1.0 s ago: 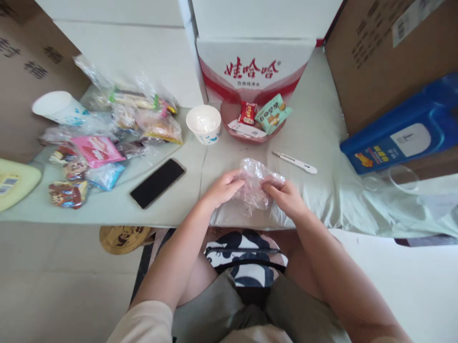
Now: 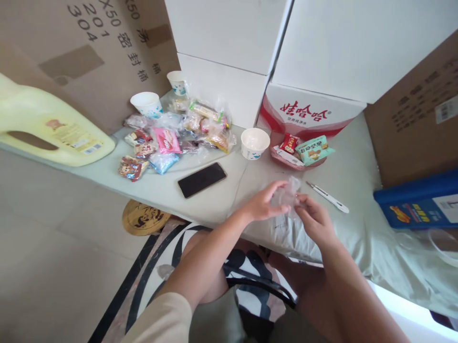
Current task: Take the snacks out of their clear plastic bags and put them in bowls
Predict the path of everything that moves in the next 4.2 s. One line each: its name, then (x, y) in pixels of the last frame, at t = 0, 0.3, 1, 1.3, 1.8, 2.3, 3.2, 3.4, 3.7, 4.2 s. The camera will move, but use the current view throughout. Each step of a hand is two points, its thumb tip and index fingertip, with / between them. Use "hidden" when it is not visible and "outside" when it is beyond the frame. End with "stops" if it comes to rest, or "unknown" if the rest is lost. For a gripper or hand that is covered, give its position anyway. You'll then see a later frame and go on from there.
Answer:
clear plastic bag: (288, 194) (278, 187) hidden hidden hidden hidden hidden hidden hidden hidden
clear plastic bag: (220, 138) (220, 138) (220, 138) (219, 137) (218, 122) (268, 182) (318, 195) (318, 202) (309, 187) (301, 178)
yellow snack packet: (219, 142) (219, 142) (219, 142) (218, 142) (221, 132) (266, 181) (310, 201) (311, 199) (306, 187) (297, 177)
left hand: (288, 206)/(289, 190) (274, 188)/(280, 186) (243, 173)/(242, 174) (247, 175)/(244, 176) (226, 166)/(222, 167) (268, 177)/(272, 174) (312, 221)/(314, 199) (312, 216)/(310, 190) (310, 199)/(298, 175) (302, 187)/(293, 168)
right hand: (292, 206)/(291, 206) (275, 195)/(283, 179) (248, 152)/(247, 151) (226, 150)/(228, 133) (223, 141)/(227, 131) (293, 230)/(300, 191) (317, 201)/(317, 183) (324, 198)/(319, 200) (307, 205)/(301, 194) (330, 201)/(331, 187)

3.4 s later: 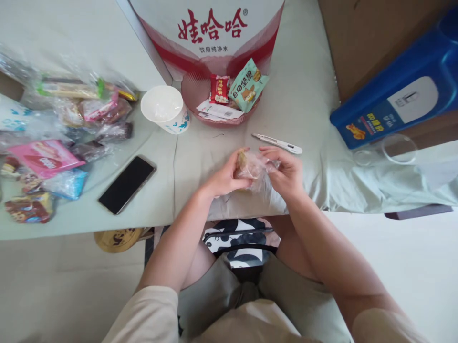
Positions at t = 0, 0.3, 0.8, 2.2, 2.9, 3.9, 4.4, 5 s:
clear plastic bag: (251, 168) (239, 152) (227, 144) (229, 168) (244, 173) (246, 197) (211, 184) (182, 228)
yellow snack packet: (246, 166) (239, 152) (226, 144) (235, 167) (246, 169) (249, 179) (258, 166) (223, 103)
white utility knife: (279, 144) (279, 144) (276, 143) (267, 148) stops
left hand: (254, 184)/(252, 151) (246, 166)/(233, 138) (234, 155)/(222, 132) (208, 160)/(207, 152) (219, 177)/(219, 179) (233, 187)/(232, 190) (186, 164)/(186, 168) (184, 188)/(191, 189)
right hand: (258, 160)/(257, 163) (247, 172)/(238, 162) (275, 154)/(274, 137) (248, 174)/(242, 158) (280, 169)/(276, 141) (257, 192)/(257, 168) (241, 183)/(244, 166) (228, 185)/(236, 137)

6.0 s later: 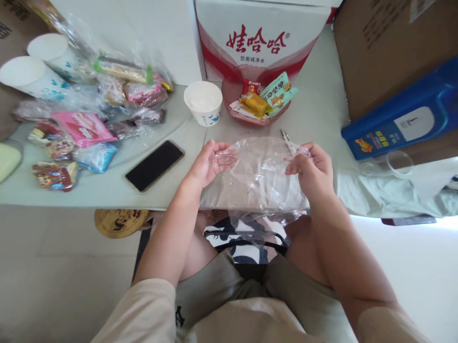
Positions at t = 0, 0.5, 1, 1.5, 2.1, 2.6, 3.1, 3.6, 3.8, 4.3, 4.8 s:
clear plastic bag: (261, 181) (256, 161) (264, 159) (252, 173) (251, 183) (244, 191) (252, 166) (256, 167) (252, 182) (258, 166) (260, 165)
left hand: (215, 137)/(230, 149) (229, 150)/(223, 138) (229, 152)/(218, 133) (217, 149)/(217, 147) (220, 143)/(215, 152) (217, 130)/(233, 142) (248, 159)/(251, 157) (241, 156)/(242, 156) (240, 147)/(241, 164) (250, 160)/(247, 156) (236, 147)/(235, 159)
right hand: (294, 149)/(296, 158) (274, 163)/(278, 152) (295, 145)/(298, 145) (293, 155)/(293, 152) (297, 154)/(297, 157) (248, 195)/(252, 195) (261, 168)/(260, 164) (277, 164)/(274, 169) (279, 157)/(272, 174) (267, 164)/(266, 154) (288, 153)/(278, 166)

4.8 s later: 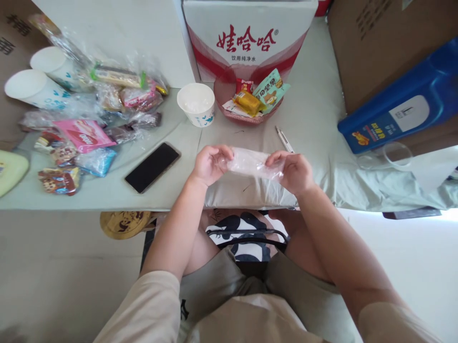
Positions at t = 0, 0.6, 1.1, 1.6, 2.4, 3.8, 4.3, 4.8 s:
clear plastic bag: (252, 163) (256, 154) (212, 114) (188, 109) (160, 103) (190, 96) hidden hidden
left hand: (228, 146)/(228, 158) (251, 158)/(248, 153) (215, 152)/(217, 152) (212, 155)/(216, 157) (217, 165)/(222, 165) (177, 137)/(176, 140) (184, 140)/(183, 145) unknown
right hand: (279, 150)/(271, 164) (254, 154)/(263, 153) (217, 118)/(225, 119) (170, 104)/(172, 99) (152, 93)/(152, 88) (197, 91)/(195, 91) unknown

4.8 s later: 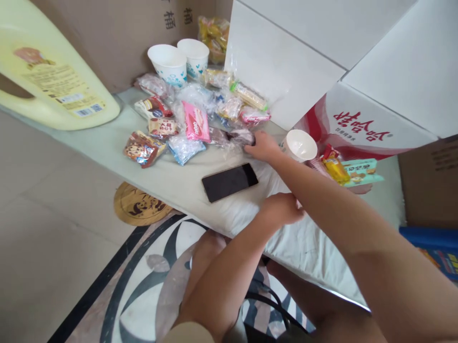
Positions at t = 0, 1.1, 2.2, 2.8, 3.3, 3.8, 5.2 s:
clear plastic bag: (239, 140) (348, 214) (332, 202) (330, 213) (332, 220) (336, 216) (320, 242)
dark brown snack packet: (243, 138) (344, 217) (328, 203) (329, 217) (333, 224) (334, 217) (333, 239)
white utility knife: (355, 229) (355, 229) (364, 223) (364, 231) stops
right hand: (245, 148)/(250, 142) (338, 229)/(346, 222) (365, 234)/(364, 227) (350, 233)/(342, 227) (343, 232)/(340, 224) (361, 234)/(362, 219) (351, 251)/(347, 232)

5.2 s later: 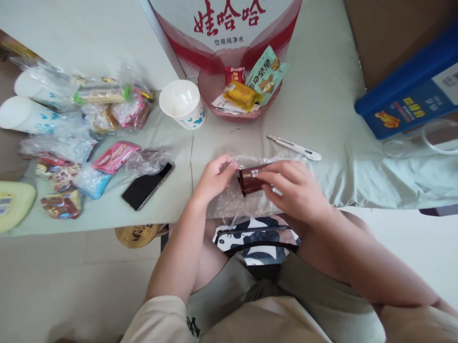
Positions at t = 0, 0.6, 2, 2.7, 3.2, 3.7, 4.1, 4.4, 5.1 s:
clear plastic bag: (240, 191) (235, 179) (241, 162) (261, 162) (261, 173) (264, 172) (266, 173) (264, 176) (263, 172)
dark brown snack packet: (253, 179) (261, 170) (249, 107) stops
left hand: (239, 164)/(234, 170) (219, 153)/(217, 160) (231, 185)/(229, 168) (222, 174)/(222, 176) (222, 173)/(223, 166) (224, 177)/(223, 171) (224, 181)/(225, 173) (221, 183)/(222, 179) (222, 174)/(219, 171)
right hand: (269, 181)/(256, 167) (255, 185)/(252, 169) (269, 191)/(259, 173) (314, 156)/(310, 165) (313, 152)/(308, 161) (317, 152)/(312, 161) (318, 152)/(313, 161) (317, 153)/(312, 160) (320, 153)/(316, 159)

